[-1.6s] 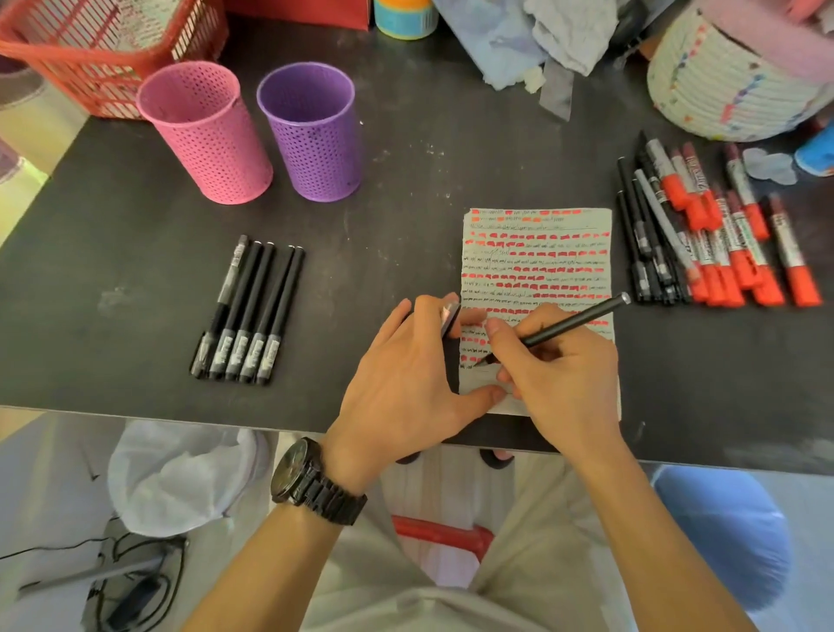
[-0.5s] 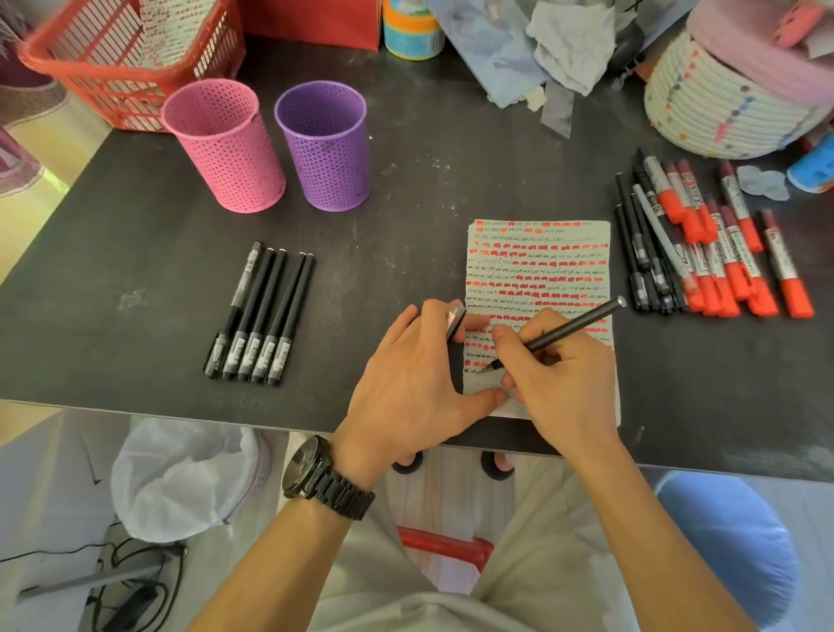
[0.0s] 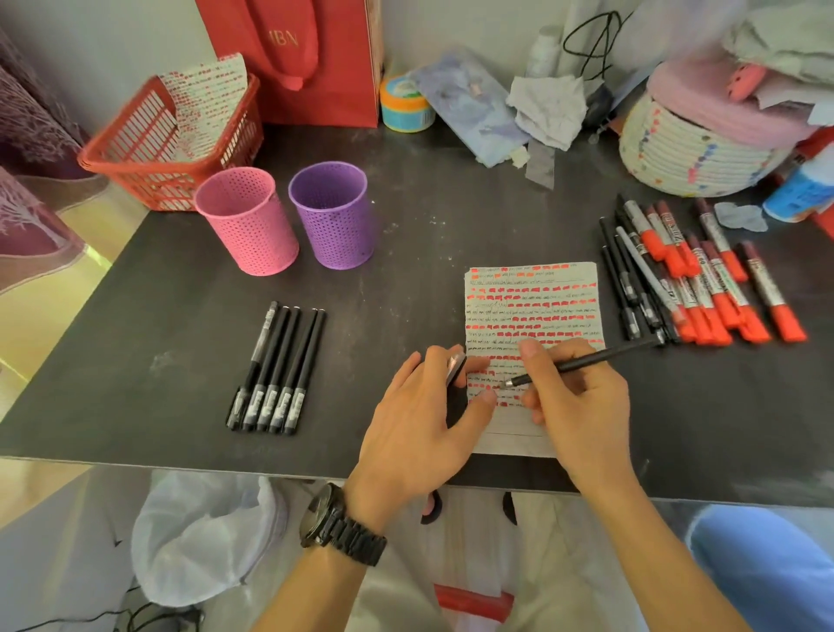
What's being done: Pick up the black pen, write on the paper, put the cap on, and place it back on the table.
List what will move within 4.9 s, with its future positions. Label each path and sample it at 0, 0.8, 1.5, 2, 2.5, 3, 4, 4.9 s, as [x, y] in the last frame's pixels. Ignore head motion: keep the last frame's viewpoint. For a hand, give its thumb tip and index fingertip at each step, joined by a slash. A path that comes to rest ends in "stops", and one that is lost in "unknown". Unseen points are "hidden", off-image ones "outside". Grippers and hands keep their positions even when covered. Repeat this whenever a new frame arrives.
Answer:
black pen: [580, 362] [586, 370] [553, 371] [541, 373] [218, 303] [238, 358] [242, 362] [245, 360]
black pen cap: [455, 369] [468, 373] [488, 382] [480, 379] [198, 369] [212, 390] [228, 402] [230, 401]
left hand: [492, 391]/[468, 385] [472, 380]/[473, 362] [473, 381]/[482, 364] [467, 379]/[480, 362] [175, 379]/[191, 371] [191, 383]/[192, 393] [230, 430]/[218, 380] [233, 426]/[240, 390]
right hand: [530, 340]/[530, 364] [558, 355]/[542, 361] [509, 368]/[503, 366] [499, 371]/[497, 365] [486, 396]/[498, 368] [478, 401]/[500, 370] [479, 402]/[495, 372] [479, 401]/[494, 374]

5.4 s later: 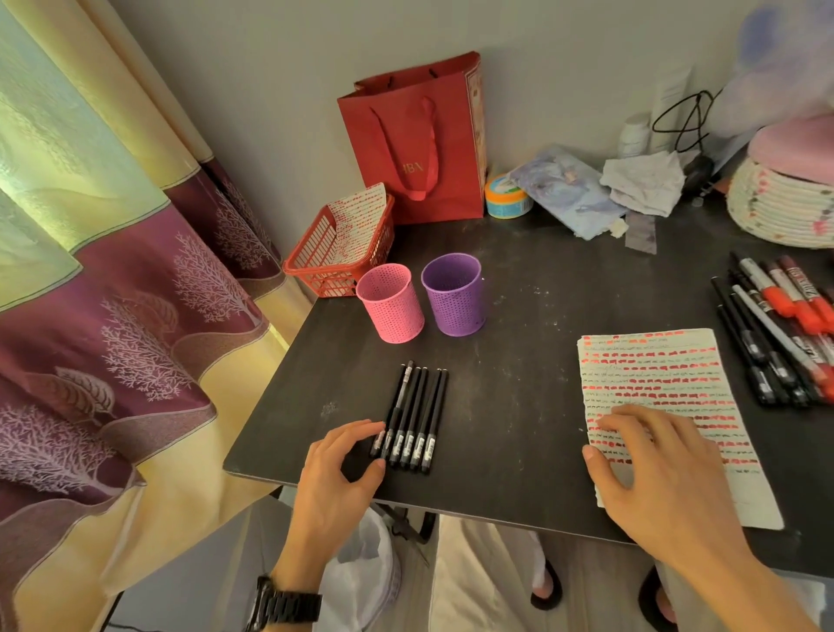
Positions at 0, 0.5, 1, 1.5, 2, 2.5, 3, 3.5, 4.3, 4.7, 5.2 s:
black pen: [738, 319] [738, 319] [738, 319] [749, 299] [719, 526] [700, 554] [728, 496] [720, 414] [682, 434] stops
black pen cap: hidden hidden hidden [754, 351] [623, 523] [610, 563] [629, 503] [579, 439] [570, 435] stops
left hand: [380, 462]/[385, 426] [609, 400]/[602, 358] [600, 400]/[599, 364] [599, 402]/[599, 369] [652, 543]/[650, 485] [650, 569]/[652, 564] [638, 508]/[614, 495] [623, 483]/[596, 424] [626, 486]/[591, 429] stops
right hand: [591, 457]/[607, 430] [701, 415]/[705, 399] [732, 331]/[767, 321] [751, 316]/[744, 332] [643, 519]/[630, 512] [655, 543]/[652, 553] [675, 475]/[678, 511] [670, 390]/[663, 413] [624, 426]/[643, 451] stops

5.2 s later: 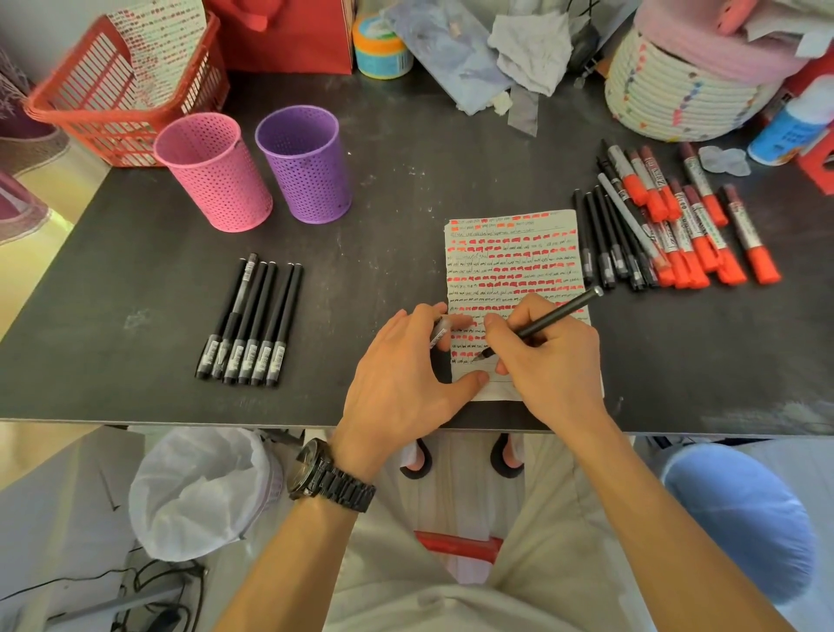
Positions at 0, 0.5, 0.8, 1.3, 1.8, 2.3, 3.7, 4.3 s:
black pen: [540, 323] [540, 323] [539, 322] [566, 315] [566, 312] [558, 316] [263, 263] [216, 315]
black pen cap: [438, 331] [439, 330] [439, 331] [437, 334] [433, 330] [441, 336] [224, 321] [200, 356]
left hand: [488, 371]/[457, 323] [487, 373]/[458, 322] [487, 373]/[458, 326] [485, 368]/[464, 330] [454, 328]/[461, 297] [459, 342]/[458, 323] [215, 308]/[214, 296] [167, 335]/[183, 327]
right hand: [492, 318]/[504, 342] [493, 316]/[504, 341] [493, 317]/[505, 343] [510, 291]/[519, 325] [546, 292]/[534, 301] [539, 295]/[528, 308] [459, 360]/[465, 359] [458, 352]/[458, 350]

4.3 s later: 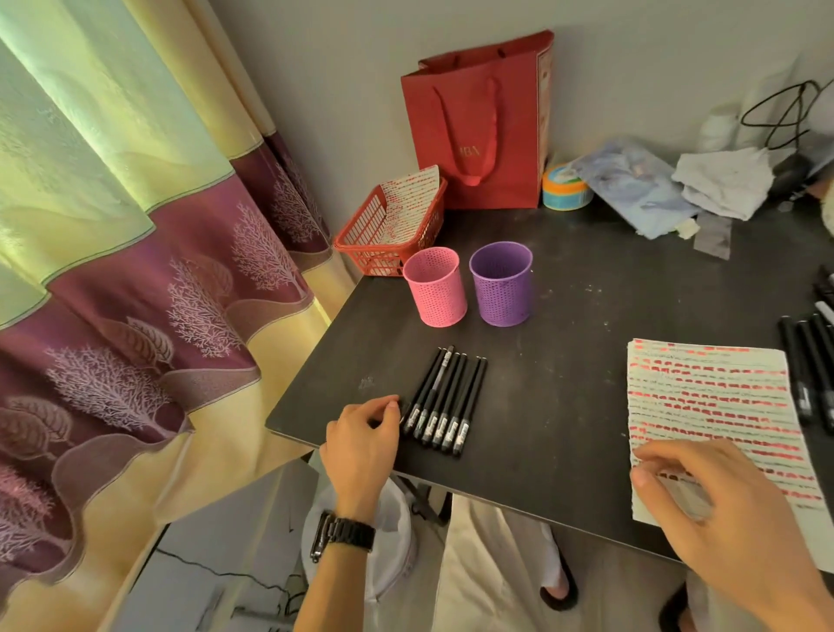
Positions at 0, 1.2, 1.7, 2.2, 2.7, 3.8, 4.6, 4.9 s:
black pen: [796, 369] [796, 369] [796, 369] [788, 342] outside outside [761, 473] [758, 476]
black pen cap: [803, 403] [803, 403] [803, 403] [800, 401] [797, 399] [584, 415] [619, 428] [618, 428]
left hand: [389, 399]/[397, 395] [430, 396]/[442, 388] [661, 429]/[659, 387] [651, 420]/[654, 382] [663, 429]/[654, 383] [621, 450]/[600, 448] [675, 506]/[631, 442] [676, 507]/[632, 441]
right hand: [634, 465]/[635, 463] [632, 465]/[634, 457] [790, 426]/[793, 415] [779, 352]/[812, 370] [788, 412]/[786, 411] outside/[806, 459] [686, 427]/[707, 468] [692, 446]/[709, 477]

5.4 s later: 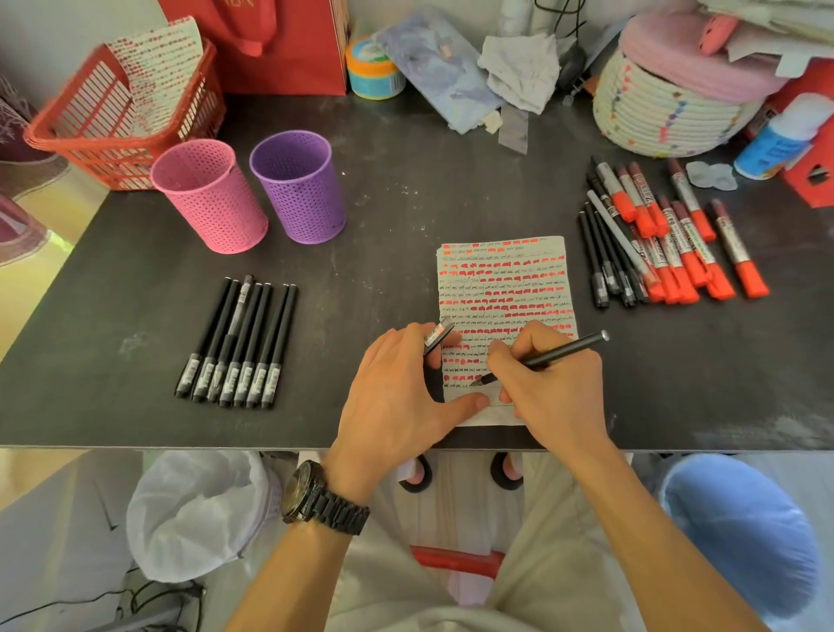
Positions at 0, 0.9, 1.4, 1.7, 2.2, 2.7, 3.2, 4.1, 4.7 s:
black pen: [541, 358] [542, 358] [556, 353] [571, 350] [569, 342] [561, 342] [560, 341] [422, 268] [184, 326]
black pen cap: [438, 336] [438, 337] [437, 339] [435, 337] [436, 340] [445, 348] [445, 347] [393, 322] [160, 364]
left hand: [488, 398]/[452, 340] [490, 397]/[453, 343] [488, 400]/[453, 346] [467, 354]/[454, 356] [444, 349]/[449, 322] [450, 354]/[457, 328] [449, 357]/[456, 328] [406, 338]/[406, 314] [157, 364]/[159, 359]
right hand: [495, 345]/[509, 370] [499, 345]/[515, 370] [505, 330]/[517, 359] [536, 306]/[527, 342] [542, 325]/[526, 332] [539, 321]/[519, 335] [538, 320]/[521, 337] [458, 371]/[460, 383] [467, 381]/[476, 356]

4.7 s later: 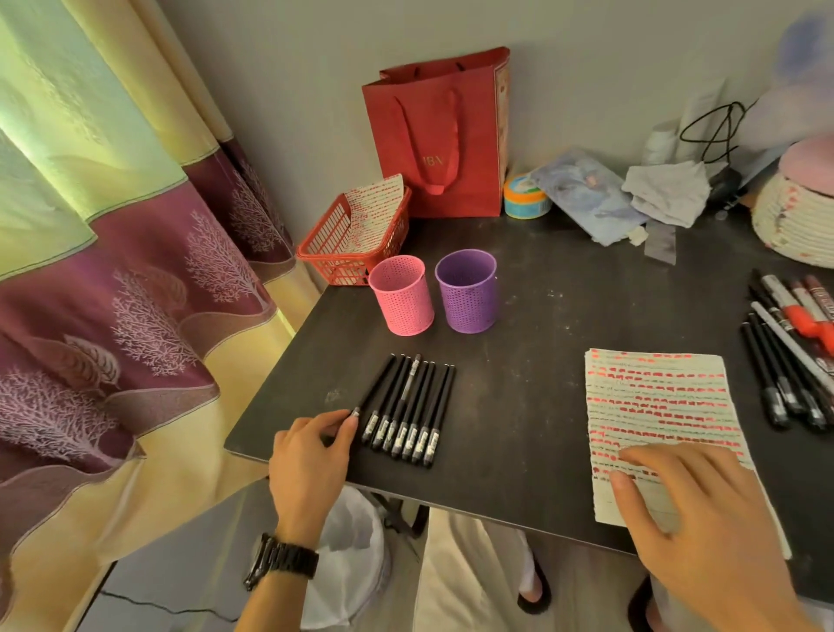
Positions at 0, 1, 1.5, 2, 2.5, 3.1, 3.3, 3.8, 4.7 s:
black pen: [777, 367] [777, 367] [777, 367] [775, 363] [790, 445] [672, 553] [703, 550] [811, 515] outside
black pen cap: [791, 397] [791, 397] [791, 397] [789, 414] [786, 433] outside outside [760, 570] [523, 439]
left hand: [352, 414]/[350, 411] [360, 417]/[353, 407] [621, 418]/[620, 376] [613, 418]/[614, 381] [611, 408]/[611, 381] [668, 483]/[699, 485] [686, 455]/[697, 452] [763, 573]/[747, 599] [541, 445]/[520, 470]
right hand: [618, 476]/[626, 454] [718, 490]/[728, 453] [728, 481]/[724, 451] [761, 394]/[798, 406] [809, 437]/[787, 434] [686, 493]/[686, 481] [733, 469]/[715, 457] outside/[793, 447] outside/[812, 434]

